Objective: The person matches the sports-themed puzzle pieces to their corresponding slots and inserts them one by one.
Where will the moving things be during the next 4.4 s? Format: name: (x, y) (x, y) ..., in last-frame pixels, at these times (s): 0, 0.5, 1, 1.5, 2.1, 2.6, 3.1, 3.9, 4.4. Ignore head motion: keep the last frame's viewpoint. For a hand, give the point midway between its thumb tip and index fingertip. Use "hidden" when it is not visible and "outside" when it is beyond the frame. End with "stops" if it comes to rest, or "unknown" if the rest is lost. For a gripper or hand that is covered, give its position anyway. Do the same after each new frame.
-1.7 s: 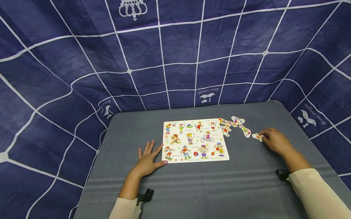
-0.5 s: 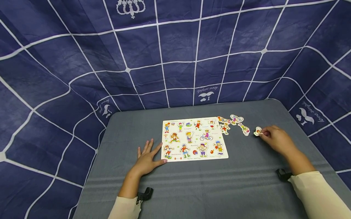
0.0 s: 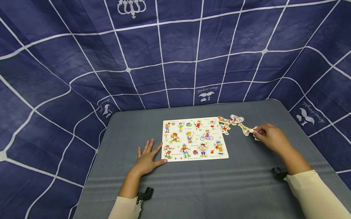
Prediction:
puzzle piece of child in red top: (256, 133) (250, 131) (241, 129) (232, 130) (223, 130) (218, 127) (213, 125) stops
right hand: (257, 134) (251, 131) (242, 130) (232, 130) (224, 130) (217, 128) (213, 127) stops

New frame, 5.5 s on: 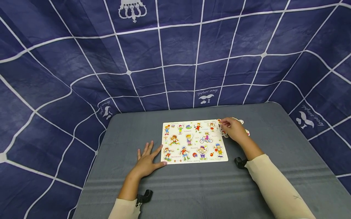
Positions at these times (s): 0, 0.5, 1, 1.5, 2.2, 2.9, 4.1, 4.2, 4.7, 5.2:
soccer player puzzle piece: (224, 133) (224, 133) (224, 133) (224, 131) (225, 130) (222, 129) (213, 127) (212, 127) (207, 127) (203, 127)
right hand: (221, 125) (224, 126) (226, 129) (226, 131) (226, 131) (224, 129) (214, 126) (213, 126) (207, 126) (203, 126)

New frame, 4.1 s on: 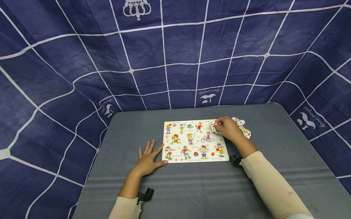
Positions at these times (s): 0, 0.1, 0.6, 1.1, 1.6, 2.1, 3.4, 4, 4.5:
soccer player puzzle piece: (214, 127) (213, 127) (209, 127) (205, 127) (201, 126) stops
right hand: (216, 126) (215, 126) (209, 125) (204, 126) (201, 126) (199, 127) (202, 126) (212, 126) (219, 127)

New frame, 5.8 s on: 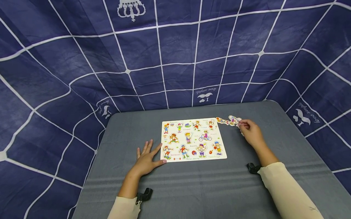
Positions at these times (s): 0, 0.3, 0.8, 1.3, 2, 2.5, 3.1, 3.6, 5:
puzzle piece of child in green and pink: (242, 131) (242, 131) (242, 130) (242, 130) (240, 131) (237, 129) (232, 126) (223, 126) (197, 124)
right hand: (240, 124) (244, 126) (243, 129) (244, 130) (243, 133) (240, 133) (233, 130) (224, 128) (196, 126)

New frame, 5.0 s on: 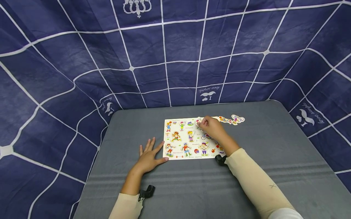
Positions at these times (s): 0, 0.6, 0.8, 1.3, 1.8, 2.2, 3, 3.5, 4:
puzzle piece of child in green and pink: (200, 123) (190, 122) (187, 123) (183, 126) stops
right hand: (199, 125) (188, 124) (185, 125) (182, 127) (180, 127) (180, 127) (182, 126) (188, 124) (197, 123)

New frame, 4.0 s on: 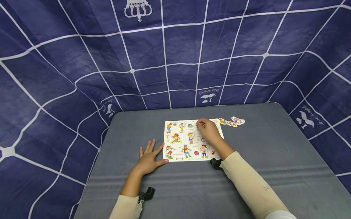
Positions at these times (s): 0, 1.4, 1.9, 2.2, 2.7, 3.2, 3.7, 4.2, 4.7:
cyclist puzzle piece: (237, 122) (237, 122) (237, 122) (237, 122) (235, 123) (235, 129) (235, 130) (235, 131) (231, 131)
right hand: (197, 125) (226, 122) (236, 122) (238, 122) (238, 123) (237, 129) (238, 132) (236, 132) (233, 132)

